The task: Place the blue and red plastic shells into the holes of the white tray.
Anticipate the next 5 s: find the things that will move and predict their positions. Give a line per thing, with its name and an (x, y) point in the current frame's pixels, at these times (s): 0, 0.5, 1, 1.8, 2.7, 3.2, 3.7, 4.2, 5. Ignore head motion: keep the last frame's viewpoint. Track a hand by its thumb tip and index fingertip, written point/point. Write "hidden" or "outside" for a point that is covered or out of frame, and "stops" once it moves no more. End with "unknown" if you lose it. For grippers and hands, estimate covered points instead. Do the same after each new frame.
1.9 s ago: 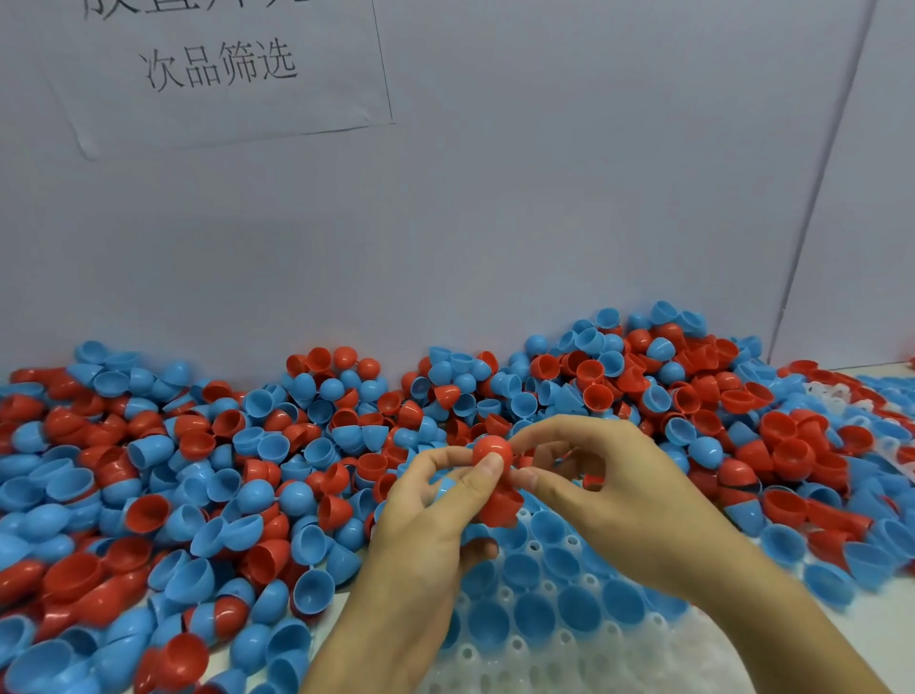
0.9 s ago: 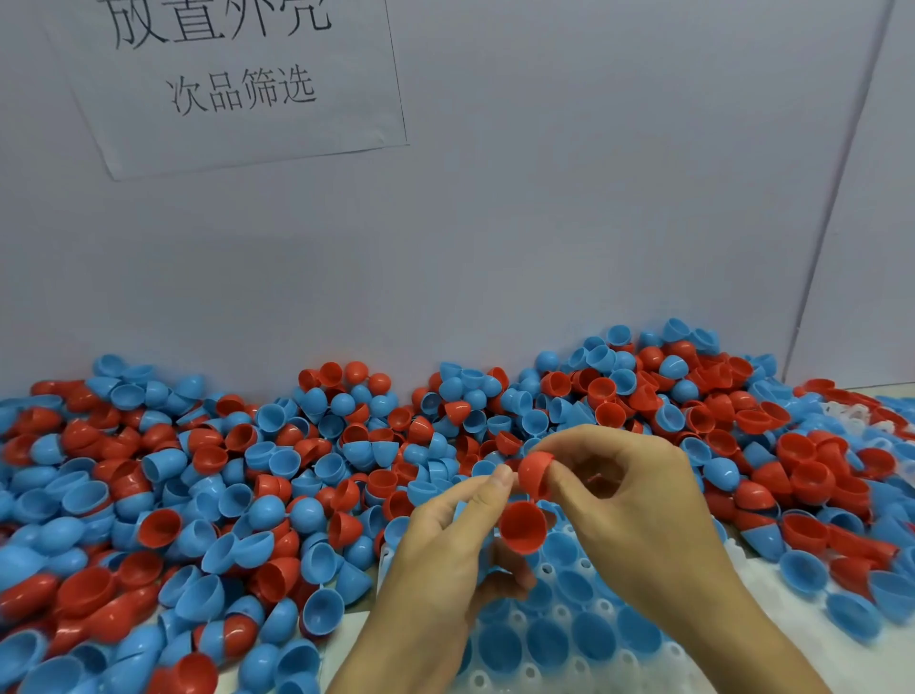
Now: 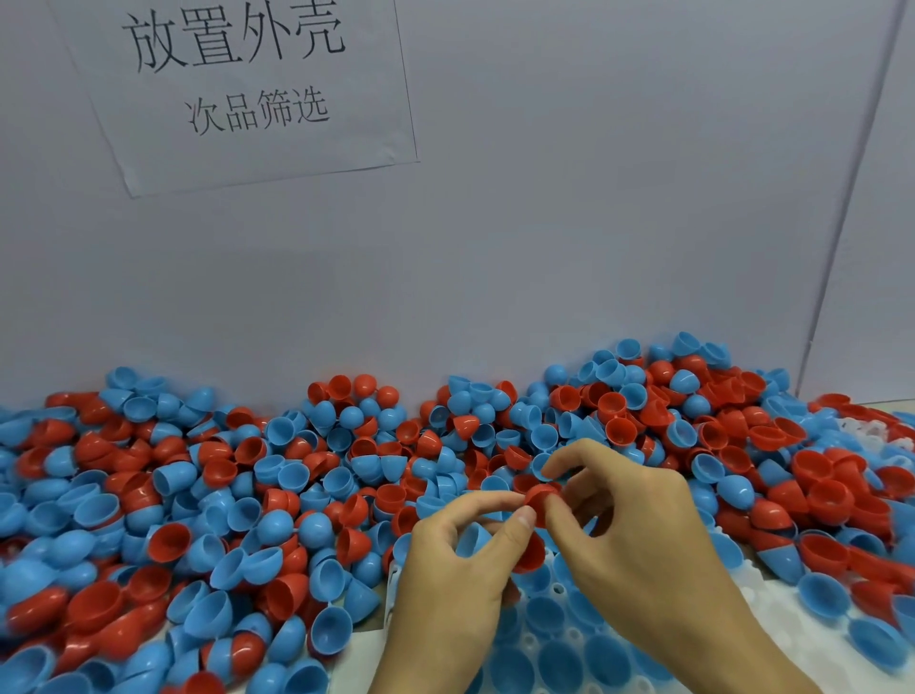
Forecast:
red plastic shell: (542, 501) (532, 488) (543, 483) (771, 585) (746, 590) stops
red plastic shell: (528, 552) (526, 545) (541, 532) (800, 632) (790, 636) stops
blue plastic shell: hidden hidden hidden hidden (475, 538) (487, 523) (527, 514) (504, 501) (448, 635)
blue plastic shell: hidden hidden hidden hidden hidden (480, 562) (500, 533) (490, 528) (446, 682)
left hand: (532, 503)/(539, 499) (525, 490)/(529, 490) (509, 493)/(533, 483) (487, 488)/(498, 540) (482, 482)/(510, 527) (468, 499)/(521, 513) (536, 528)/(521, 503) (497, 486)/(491, 493) (313, 490)/(347, 507)
right hand: (534, 498)/(537, 489) (507, 517)/(501, 507) (528, 513)/(522, 515) (764, 604)/(762, 602) (736, 588)/(729, 592) (746, 578)/(736, 583) (530, 505)/(503, 486) (497, 544)/(486, 499) (447, 641)/(431, 634)

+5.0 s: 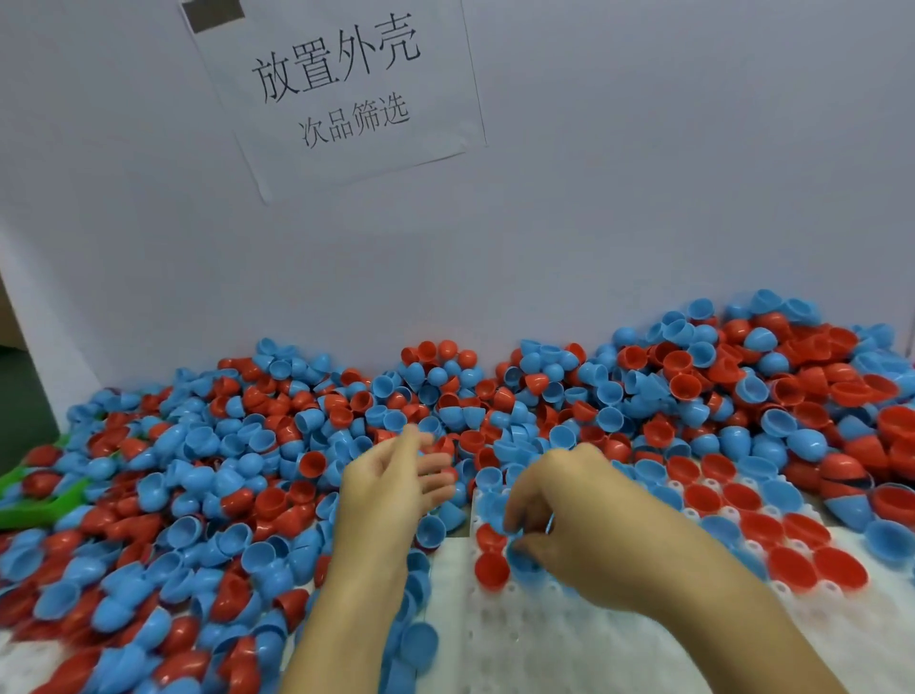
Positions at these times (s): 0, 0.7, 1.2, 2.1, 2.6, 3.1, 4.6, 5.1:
blue plastic shell: (518, 532) (481, 616) (482, 618) (491, 613) stops
blue plastic shell: (516, 563) (486, 661) (485, 656) hidden hidden hidden (491, 664) (491, 664)
handful of red and blue shells: hidden hidden hidden (363, 412) (395, 447) (438, 454) (466, 461) (467, 459)
blue plastic shell: hidden hidden hidden hidden (391, 448) (445, 477) (548, 650) (538, 664)
left hand: (414, 424)/(439, 438) (332, 463)/(356, 450) (427, 459)/(418, 405) (387, 424)/(377, 404) (401, 410)/(395, 408) (442, 433)/(416, 402) (452, 409)/(462, 428) (457, 417)/(466, 421)
right hand: (517, 536)/(505, 531) (496, 603)/(486, 577) (501, 607)/(484, 568) (477, 567)/(484, 565) (493, 510)/(478, 519) (465, 462)/(471, 458) (535, 618)/(538, 608) (519, 616)/(520, 592)

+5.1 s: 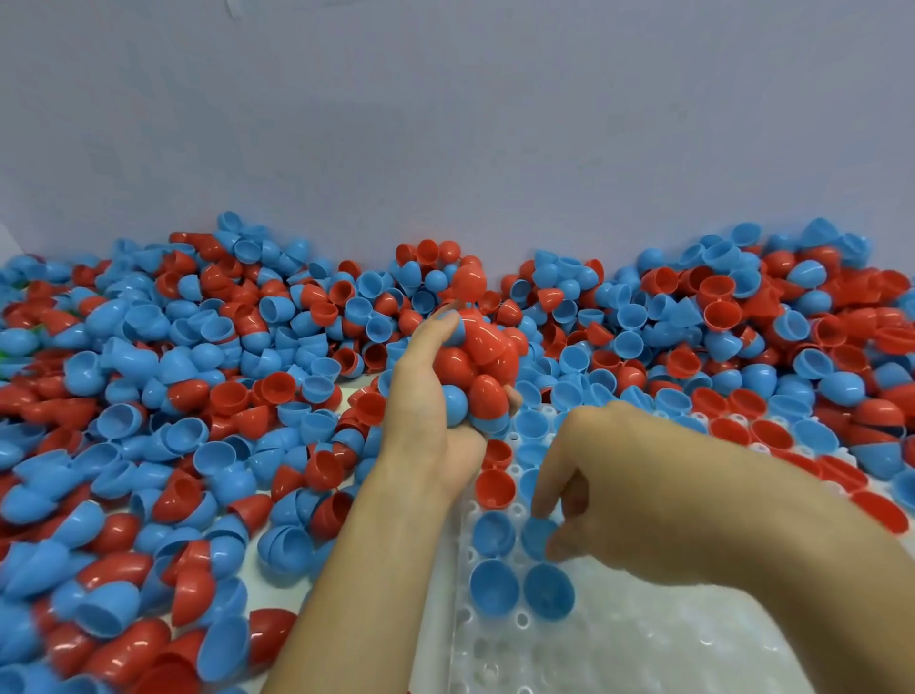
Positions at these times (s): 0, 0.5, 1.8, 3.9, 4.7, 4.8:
handful of red and blue shells: (479, 365) (528, 386) (545, 395) (522, 384) (551, 416) (547, 407)
red plastic shell: hidden (550, 300) (566, 319) (594, 540) stops
red plastic shell: hidden (553, 347) (587, 358) (603, 593) stops
red plastic shell: hidden hidden hidden (540, 313) (591, 307) (609, 313)
red plastic shell: hidden hidden hidden (526, 350) (580, 344) (600, 348)
red plastic shell: hidden hidden hidden (555, 372) (607, 409) (596, 396)
left hand: (473, 313)/(482, 320) (538, 327)/(545, 326) (572, 351)/(563, 335) (542, 343)/(538, 336) (572, 336)/(601, 354) (556, 330)/(587, 346)
right hand: (531, 539)/(530, 514) (542, 357)/(545, 339) (595, 333)/(586, 309) (580, 473)/(596, 496) (587, 335)/(579, 309) (601, 340)/(599, 336)

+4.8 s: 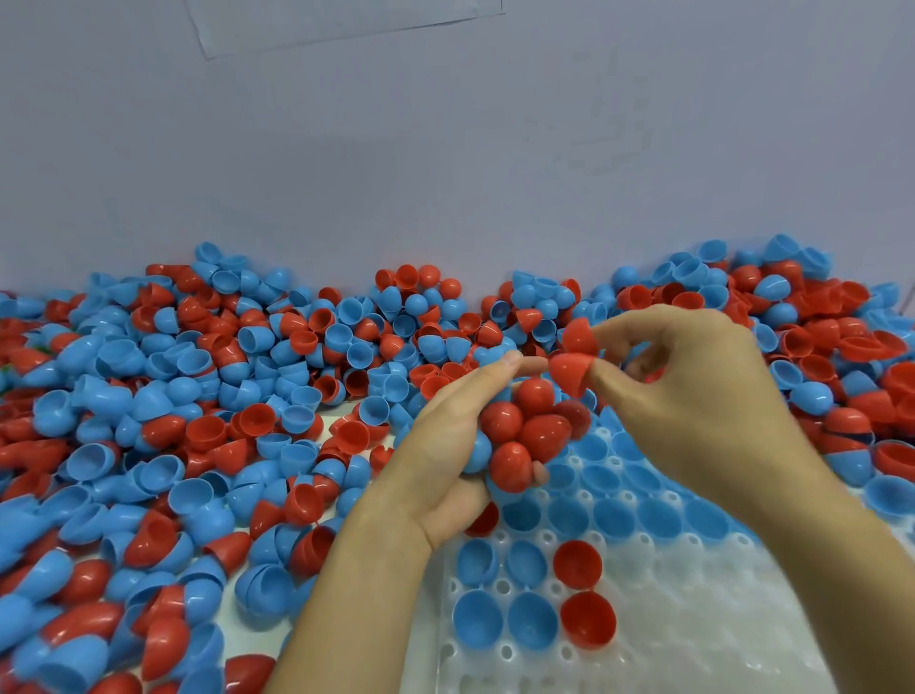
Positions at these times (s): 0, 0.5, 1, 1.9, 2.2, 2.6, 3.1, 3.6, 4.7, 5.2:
handful of red and blue shells: (525, 431) (505, 415) (536, 396) (526, 465) (522, 462) (564, 479) (561, 479) (548, 475) (554, 485) (544, 474)
red plastic shell: (579, 338) (643, 472) (623, 564) (632, 575) stops
red plastic shell: (570, 373) (656, 510) (645, 622) (652, 631) stops
red plastic shell: (572, 418) (547, 401) (580, 379) (574, 428) (569, 421) (617, 429) (641, 403) (775, 396) hidden hidden
blue plastic shell: hidden hidden hidden hidden hidden hidden hidden (605, 450) (615, 458) (645, 431)
left hand: (529, 355)/(562, 368) (508, 345)/(532, 359) (547, 320)/(558, 330) (515, 388)/(536, 384) (511, 385)/(533, 377) (562, 402)/(586, 394) (570, 403)/(577, 392) (558, 402)/(568, 392) (567, 402)/(575, 403) (552, 397)/(564, 400)
right hand: (574, 363)/(572, 359) (631, 484)/(654, 496) (647, 586)/(631, 567) (626, 541)/(601, 521) (580, 442)/(576, 456) (615, 429)/(601, 402) (655, 393)/(627, 382) (798, 367)/(764, 373) (608, 450)/(592, 420) (631, 416)/(625, 377)

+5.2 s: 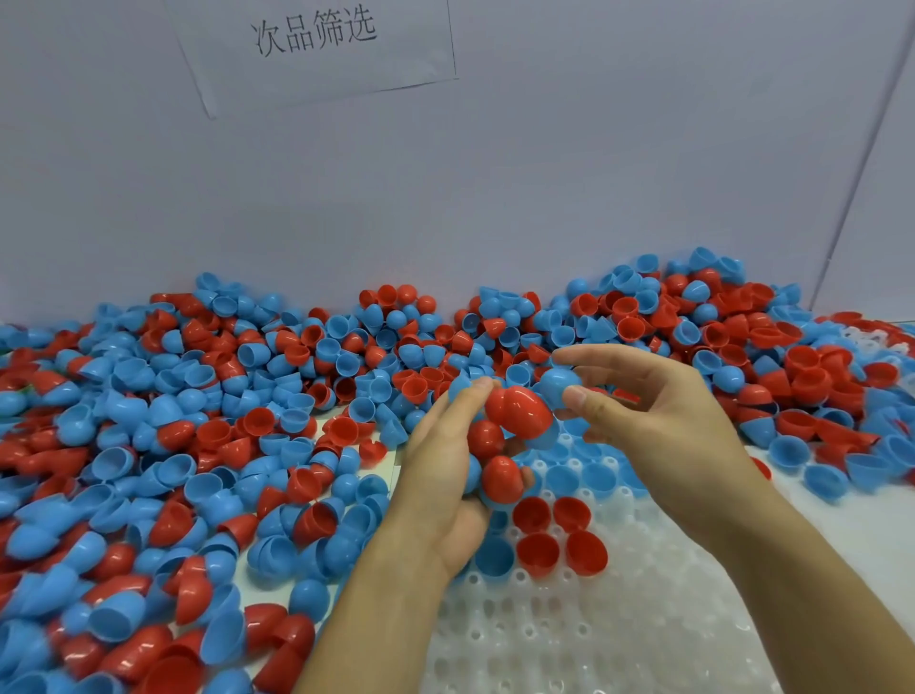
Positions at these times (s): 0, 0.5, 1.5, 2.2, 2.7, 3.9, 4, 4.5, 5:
handful of red and blue shells: (500, 441) (498, 449) (513, 456) (507, 449) stops
blue plastic shell: (559, 388) (579, 353) (548, 395) (649, 495) (626, 548) stops
blue plastic shell: hidden hidden hidden (633, 466) (610, 510) stops
red plastic shell: hidden hidden hidden hidden hidden hidden (545, 427) (526, 408) (613, 404)
red plastic shell: (525, 412) (510, 418) (527, 434) (522, 425) (517, 425) (521, 430) (518, 429) (534, 435) (616, 432)
left hand: (501, 377)/(515, 383) (503, 376)/(517, 394) (525, 390)/(545, 390) (524, 390)/(526, 392) (520, 387)/(522, 391) (525, 395)/(533, 397) (525, 397)/(533, 398) (529, 410)/(531, 404) (529, 418)/(519, 392)
right hand: (559, 386)/(550, 355) (582, 369)/(573, 321) (553, 390)/(543, 369) (628, 487)/(607, 430) (619, 546)/(576, 493) (538, 411)/(521, 425) (547, 404)/(534, 415) (542, 418)/(517, 408) (590, 424)/(594, 409)

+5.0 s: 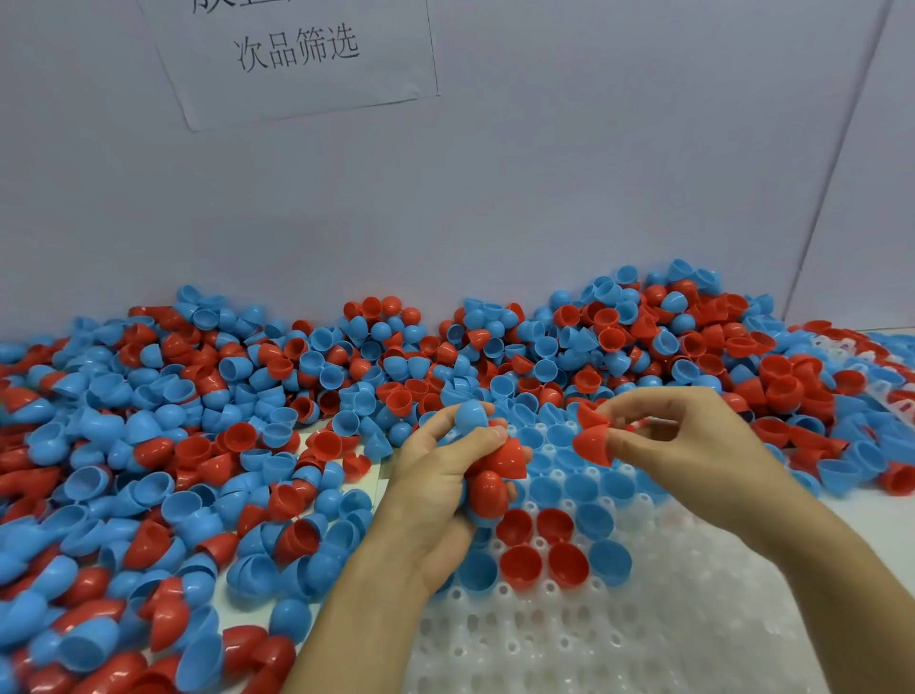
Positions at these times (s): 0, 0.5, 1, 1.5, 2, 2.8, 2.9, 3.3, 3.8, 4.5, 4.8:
handful of red and blue shells: (489, 462) (491, 465) (489, 464) (491, 462) (504, 478) (494, 480) (493, 479) (491, 482) (495, 488) (519, 523) (513, 508)
red plastic shell: (592, 416) (631, 520) (632, 518) hidden hidden (634, 518) (634, 518) (634, 518) (634, 518) hidden hidden
red plastic shell: (593, 445) (654, 559) stops
red plastic shell: hidden hidden hidden hidden hidden (618, 413) (654, 433) (674, 515) (673, 517) hidden hidden
red plastic shell: (508, 458) (510, 459) (509, 458) (511, 455) (527, 469) (632, 439) (665, 460) (699, 553) (698, 555) hidden hidden
blue plastic shell: (470, 418) (473, 419) (471, 416) (471, 414) (496, 412) (480, 409) (479, 408) (474, 409) (476, 411) (527, 421) (542, 405)
blue plastic shell: hidden hidden hidden hidden hidden hidden hidden hidden hidden (528, 463) (553, 436)
left hand: (510, 431)/(501, 404) (516, 434)/(508, 406) (513, 433)/(508, 405) (515, 430)/(510, 404) (528, 427)/(532, 403) (516, 421)/(516, 402) (518, 421)/(517, 404) (512, 420)/(515, 407) (515, 418)/(522, 410) (537, 399)/(586, 457) (544, 416)/(564, 443)
right hand: (570, 436)/(574, 421) (643, 538)/(614, 526) (632, 541)/(614, 531) (572, 503)/(559, 502) (509, 454)/(496, 440) (612, 430)/(614, 421) (650, 452)/(648, 446) (678, 534)/(671, 537) (690, 503)/(649, 506) (526, 441)/(516, 428) (551, 417)/(536, 412)

